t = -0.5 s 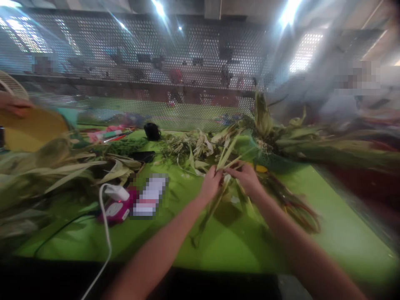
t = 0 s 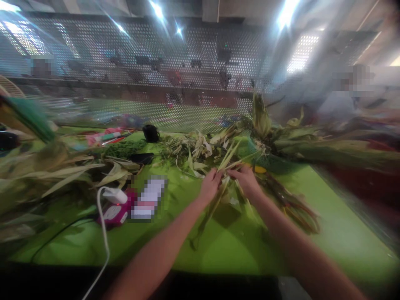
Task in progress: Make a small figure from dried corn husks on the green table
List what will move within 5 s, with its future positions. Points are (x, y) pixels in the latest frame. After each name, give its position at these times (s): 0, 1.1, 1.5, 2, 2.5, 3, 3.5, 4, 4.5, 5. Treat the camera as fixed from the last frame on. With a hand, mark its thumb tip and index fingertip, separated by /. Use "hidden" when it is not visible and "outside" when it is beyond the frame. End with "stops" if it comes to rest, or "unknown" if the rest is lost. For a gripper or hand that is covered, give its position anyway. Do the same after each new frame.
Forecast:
bundle of pale corn husk strips: (224, 166) (186, 154) (185, 152) (193, 153) (194, 154) (212, 161) (223, 171) (220, 170) (223, 175) (224, 173)
long corn husk scrap: (206, 217) (217, 192) (208, 190) (208, 190) (211, 166) (215, 169) stops
broad corn husk scrap: (238, 197) (235, 192) (236, 190) (247, 194) (237, 166) (238, 166) hidden hidden hidden hidden
right hand: (227, 169)/(228, 170) (222, 185)/(220, 172) (203, 174)/(202, 168) (252, 205)/(244, 196) (225, 179)/(219, 164) (255, 189)/(249, 180) (227, 172)/(228, 176) (233, 172)/(239, 169) (225, 178)/(228, 181) (225, 178)/(229, 181)

